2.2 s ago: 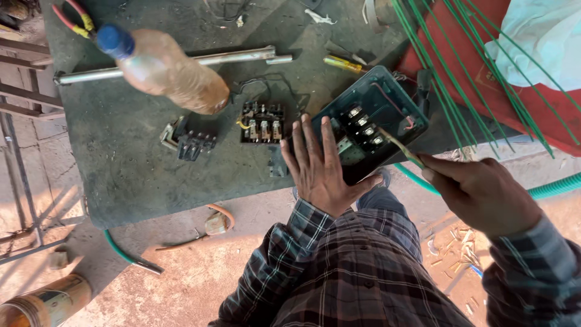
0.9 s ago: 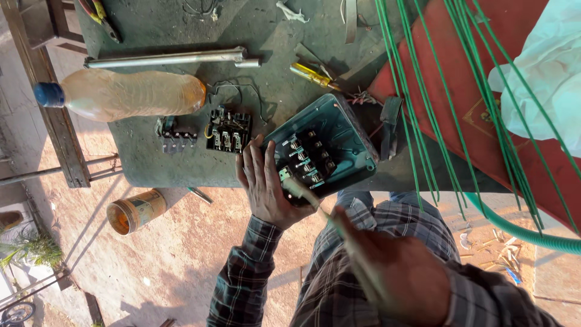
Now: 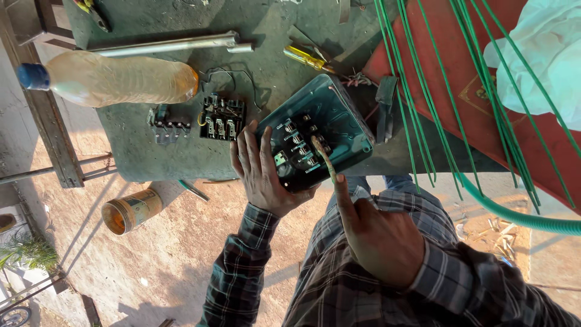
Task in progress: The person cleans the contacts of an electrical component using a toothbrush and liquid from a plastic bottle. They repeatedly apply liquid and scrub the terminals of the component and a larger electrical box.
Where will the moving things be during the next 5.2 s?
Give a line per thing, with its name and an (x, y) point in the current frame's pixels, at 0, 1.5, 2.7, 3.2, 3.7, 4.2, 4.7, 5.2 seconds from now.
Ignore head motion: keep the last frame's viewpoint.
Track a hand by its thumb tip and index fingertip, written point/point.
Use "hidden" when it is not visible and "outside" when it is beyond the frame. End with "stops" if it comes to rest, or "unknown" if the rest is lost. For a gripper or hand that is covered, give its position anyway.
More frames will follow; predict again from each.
green and white toothbrush: (333, 174) (358, 159) (344, 155) (355, 156) (335, 165) (327, 170) (339, 183) (336, 185)
right hand: (356, 230)/(346, 183) (377, 197)/(367, 156) (362, 186)/(344, 153) (387, 196)/(361, 157) (361, 197)/(334, 162) (343, 206)/(326, 171) (355, 215)/(338, 178) (348, 225)/(329, 185)

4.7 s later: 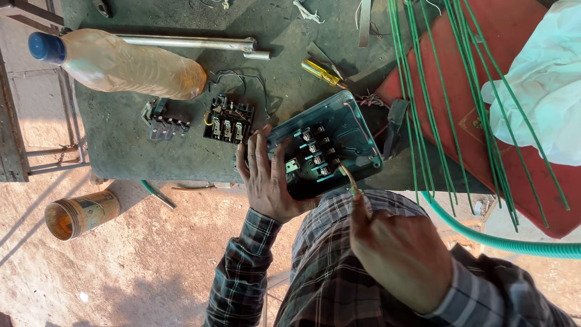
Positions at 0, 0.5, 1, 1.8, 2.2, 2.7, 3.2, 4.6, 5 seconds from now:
green and white toothbrush: (356, 193) (356, 194) (346, 185) (370, 207) (326, 190) (319, 197) (351, 208) (284, 177) (303, 175)
left hand: (329, 193)/(284, 137) (330, 194)/(283, 137) (330, 190)/(284, 136) (330, 195)/(270, 134) (319, 207)/(264, 137) (313, 205)/(259, 134) (316, 204)/(266, 133) (321, 202)/(268, 128) (322, 202)/(269, 128)
right hand: (370, 225)/(355, 188) (365, 234)/(348, 193) (361, 220)/(350, 190) (387, 244)/(380, 219) (332, 219)/(322, 189) (326, 229)/(317, 204) (361, 241)/(361, 220) (296, 179)/(297, 175) (320, 186)/(327, 180)

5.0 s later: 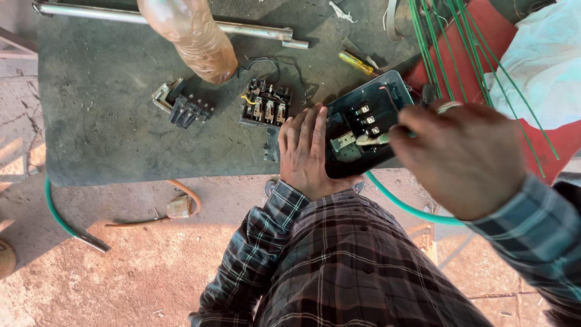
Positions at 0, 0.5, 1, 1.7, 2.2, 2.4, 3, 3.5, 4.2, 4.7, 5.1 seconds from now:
green and white toothbrush: (386, 138) (358, 119) hidden hidden (377, 126) (355, 138) (364, 121) (361, 127) (357, 136) (363, 122) (362, 123)
right hand: (411, 142)/(415, 137) (379, 114)/(383, 107) (367, 130)/(382, 135) (337, 124)/(357, 125) (408, 116)/(419, 122) (381, 124)/(390, 125) (378, 107)/(381, 113) (336, 140)/(347, 138) (383, 124)/(392, 126) (376, 108)/(382, 103) (360, 114)/(365, 109)

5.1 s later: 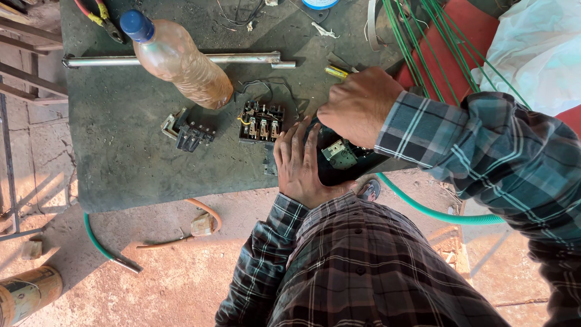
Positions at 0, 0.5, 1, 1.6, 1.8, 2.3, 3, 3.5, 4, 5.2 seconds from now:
green and white toothbrush: (350, 132) (348, 133) (351, 135) (354, 137) (356, 137) hidden hidden (388, 139) (410, 171) (486, 194)
left hand: (358, 181)/(315, 125) (359, 181)/(316, 125) (359, 181)/(316, 127) (358, 182)/(316, 126) (359, 183)/(317, 124) (359, 183)/(317, 126) (361, 183)/(316, 126) (358, 187)/(318, 122) (361, 184)/(362, 167) (348, 171)/(348, 160)
right hand: (348, 124)/(352, 119) (359, 115)/(366, 108) (345, 122)/(356, 126) (350, 117)/(366, 110) (370, 115)/(381, 110) (357, 125)/(364, 123) (340, 127)/(350, 120) (406, 140)/(407, 135) (451, 179)/(437, 170) (510, 209)/(499, 209)

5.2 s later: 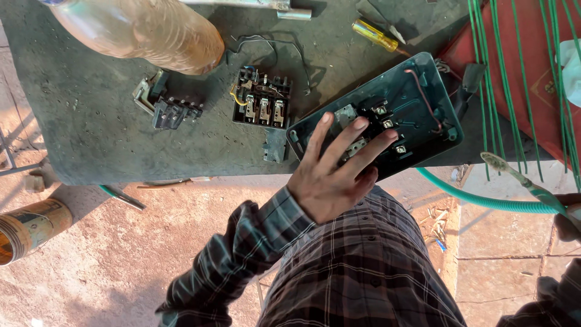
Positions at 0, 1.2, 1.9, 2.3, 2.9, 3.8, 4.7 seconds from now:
green and white toothbrush: (537, 191) (539, 181) (561, 190) (528, 190) (434, 191) (427, 205) (433, 211)
plastic bottle with blue cap: (141, 27) (141, 27) (141, 27) (141, 27) (212, 18) (269, 8) (273, 70)
left hand: (375, 170)/(377, 155) (381, 164)/(372, 163) (282, 38)/(291, 17) (201, 47)/(55, 14) (245, 20)/outside (313, 15)/outside (281, 69)/outside
right hand: (564, 214)/(548, 210) (573, 203)/(550, 195) outside/(577, 206) unknown

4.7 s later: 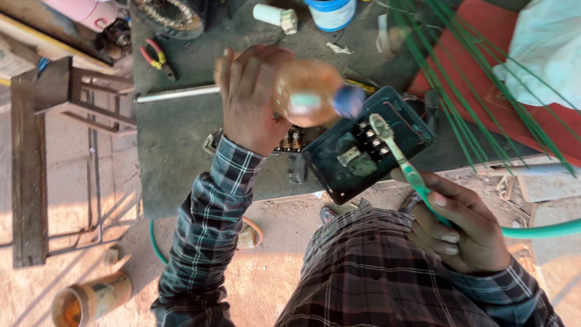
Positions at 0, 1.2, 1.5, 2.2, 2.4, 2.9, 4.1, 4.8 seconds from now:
green and white toothbrush: (410, 173) (460, 144) (454, 144) (407, 157) (408, 164) (372, 182) (368, 183) (361, 182)
plastic bottle with blue cap: (290, 88) (202, 106) stops
small black contact carrier with metal bracket: (212, 142) (212, 142) (212, 142) (220, 146) (228, 149) (215, 187) (277, 178) (286, 179)
left hand: (296, 98)/(280, 55) (291, 181)/(264, 166) (320, 183)/(297, 165) (215, 170)/(213, 139) (221, 166)/(220, 144) (243, 225)/(232, 173) (262, 203)/(306, 171) (268, 203)/(303, 166)
right hand: (437, 195)/(400, 174) (474, 167)/(461, 144) (467, 167)/(456, 149) (423, 178)/(407, 158) (422, 187)/(407, 165) (393, 203)/(380, 177) (411, 183)/(366, 173) (411, 180)/(369, 175)

